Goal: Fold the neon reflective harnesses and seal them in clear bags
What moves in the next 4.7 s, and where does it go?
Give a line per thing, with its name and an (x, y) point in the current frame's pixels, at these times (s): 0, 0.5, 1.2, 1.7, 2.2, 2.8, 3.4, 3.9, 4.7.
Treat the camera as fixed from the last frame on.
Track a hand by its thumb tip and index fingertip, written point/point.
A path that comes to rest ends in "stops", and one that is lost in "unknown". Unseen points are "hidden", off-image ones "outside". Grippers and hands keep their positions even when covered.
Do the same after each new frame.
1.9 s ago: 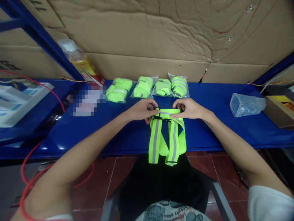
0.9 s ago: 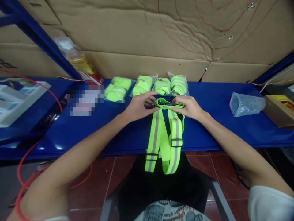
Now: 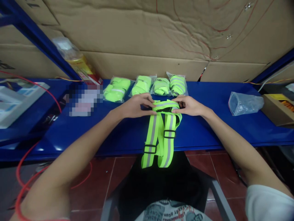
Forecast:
neon reflective harness: (162, 129) (162, 128) (160, 128) (159, 124) (160, 122) (159, 117) (160, 114) (162, 112) (166, 110)
left hand: (156, 112)/(155, 110) (157, 109)/(153, 105) (152, 116)/(155, 111) (155, 112)/(159, 99) (154, 114)/(158, 108) (153, 114)/(157, 98) (153, 112)/(155, 101) (155, 113)/(155, 103) (160, 124)/(163, 102)
right hand: (172, 113)/(169, 104) (173, 114)/(171, 103) (172, 117)/(168, 111) (170, 114)/(168, 105) (172, 112)/(170, 112) (165, 115)/(167, 105) (169, 112)/(168, 110) (169, 113)/(169, 104) (174, 113)/(172, 103)

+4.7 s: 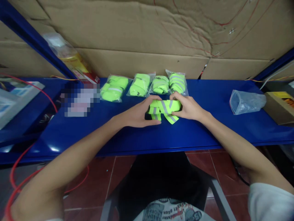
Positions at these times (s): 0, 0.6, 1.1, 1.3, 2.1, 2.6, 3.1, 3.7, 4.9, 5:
neon reflective harness: (164, 110) (164, 108) (161, 103) (160, 102) (163, 109) (163, 111) (163, 105) (160, 96) (152, 106) (153, 106)
clear zip bag: (247, 102) (247, 102) (247, 102) (247, 102) (247, 102) (247, 102) (247, 102) (247, 102) (240, 104) (235, 101)
left hand: (159, 124)/(162, 101) (159, 111)/(160, 101) (157, 103)/(155, 97) (157, 102)/(155, 96) (158, 114)/(158, 111) (157, 119)/(160, 101) (157, 116)/(158, 97) (151, 87)/(160, 88) (143, 88)/(155, 95) (145, 87)/(153, 98)
right hand: (173, 112)/(171, 102) (174, 112)/(166, 99) (175, 114)/(168, 114) (168, 114)/(170, 115) (167, 112)/(166, 108) (167, 121)/(164, 107) (167, 113)/(166, 98) (159, 107)/(167, 92) (223, 96)/(233, 98) (221, 94)/(230, 95)

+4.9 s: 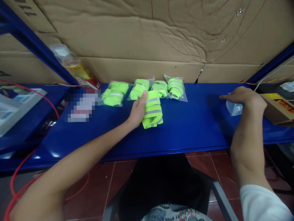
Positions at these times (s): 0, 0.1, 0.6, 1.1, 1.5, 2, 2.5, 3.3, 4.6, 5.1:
neon reflective harness: (153, 109) (153, 110) (159, 121) (159, 124) (158, 127) (157, 118) (155, 115) (159, 110) (165, 100) (163, 96)
clear zip bag: (236, 106) (231, 103) (172, 85) (162, 88) (164, 89) (166, 84) (161, 80) (169, 89) (171, 88) (164, 90)
left hand: (144, 92)/(154, 99) (145, 92)/(153, 102) (168, 109)/(164, 112) (169, 114)/(168, 109) (169, 121)/(169, 114) (165, 108)/(160, 99) (161, 105)/(152, 97) (162, 108)/(151, 100) (160, 116)/(157, 96) (163, 113)/(156, 92)
right hand: (219, 98)/(229, 100) (217, 97)/(226, 97) (169, 103)/(164, 93) (172, 101)/(162, 97) (169, 105)/(169, 93) (171, 100)/(166, 97) (169, 106)/(160, 99) (161, 113)/(163, 106) (166, 99)/(170, 107) (167, 98)/(166, 106)

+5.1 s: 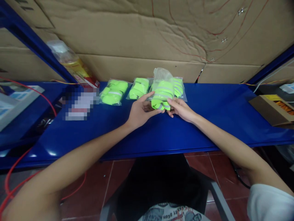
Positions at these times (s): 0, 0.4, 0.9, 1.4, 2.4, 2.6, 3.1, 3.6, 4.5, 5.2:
neon reflective harness: (162, 96) (162, 92) (162, 93) (162, 93) (170, 87) (164, 105) (159, 118) (159, 123) (160, 132) (160, 131)
clear zip bag: (163, 90) (161, 88) (162, 94) (162, 95) (175, 83) (166, 100) (160, 114) (159, 120) (160, 128) (160, 128)
left hand: (162, 113)/(155, 91) (160, 109)/(155, 93) (161, 108)/(152, 103) (159, 108)/(163, 105) (151, 110)/(146, 83) (148, 104)/(156, 97) (156, 100)/(148, 111) (159, 104)/(156, 109) (163, 110)/(161, 111) (161, 106)/(158, 107)
right hand: (166, 98)/(165, 106) (163, 106)/(171, 92) (164, 105)/(166, 98) (169, 105)/(166, 107) (185, 91)/(178, 87) (176, 95)/(171, 101) (165, 102)/(168, 113) (163, 106)/(164, 112) (163, 112)/(164, 109) (162, 111)/(163, 111)

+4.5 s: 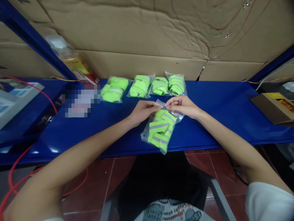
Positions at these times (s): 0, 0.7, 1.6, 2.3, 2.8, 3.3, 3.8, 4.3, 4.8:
neon reflective harness: (161, 130) (162, 128) (161, 130) (161, 125) (165, 124) (166, 121) (169, 123) (171, 126) (173, 126)
clear zip bag: (161, 126) (161, 125) (161, 127) (160, 122) (165, 122) (165, 118) (168, 120) (170, 123) (171, 123)
left hand: (164, 107)/(162, 109) (162, 103)/(159, 105) (162, 105)/(158, 107) (158, 99)/(155, 102) (159, 101)/(156, 104) (158, 101)/(154, 102) (162, 104)/(157, 106) (163, 108)/(161, 109) (161, 110)/(160, 109)
right hand: (164, 109)/(165, 107) (163, 108)/(164, 109) (162, 110)/(164, 109) (166, 104)/(166, 106) (167, 105)/(168, 104) (169, 99)/(168, 99) (168, 98)/(166, 99) (165, 103)/(165, 104) (166, 101)/(165, 103)

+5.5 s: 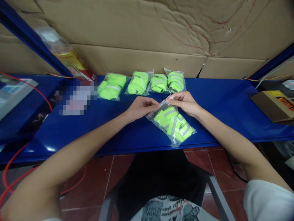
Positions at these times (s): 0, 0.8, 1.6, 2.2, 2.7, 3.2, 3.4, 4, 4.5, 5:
neon reflective harness: (174, 123) (174, 125) (170, 118) (170, 116) (170, 115) (165, 114) (167, 112) (192, 83) stops
clear zip bag: (172, 121) (172, 122) (167, 116) (167, 114) (167, 114) (163, 113) (164, 109) (191, 83) (194, 83) (194, 83)
bagged neon harness: (112, 86) (112, 86) (112, 86) (112, 86) (112, 86) (112, 86) (112, 86) (112, 86) (117, 82) (121, 83)
left hand: (163, 107)/(160, 108) (164, 106)/(162, 108) (160, 101)/(154, 106) (159, 99)/(153, 105) (158, 98)/(153, 102) (152, 94)/(146, 100) (151, 90)/(146, 96) (140, 90)/(138, 85) (138, 90)/(131, 80) (140, 91)/(130, 79)
right hand: (165, 102)/(165, 102) (163, 106)/(162, 105) (163, 108)/(160, 98) (168, 112)/(162, 97) (171, 116)/(164, 99) (171, 117)/(168, 109) (172, 112)/(172, 109) (196, 79)/(200, 79) (171, 98)/(173, 87) (167, 101)/(166, 84)

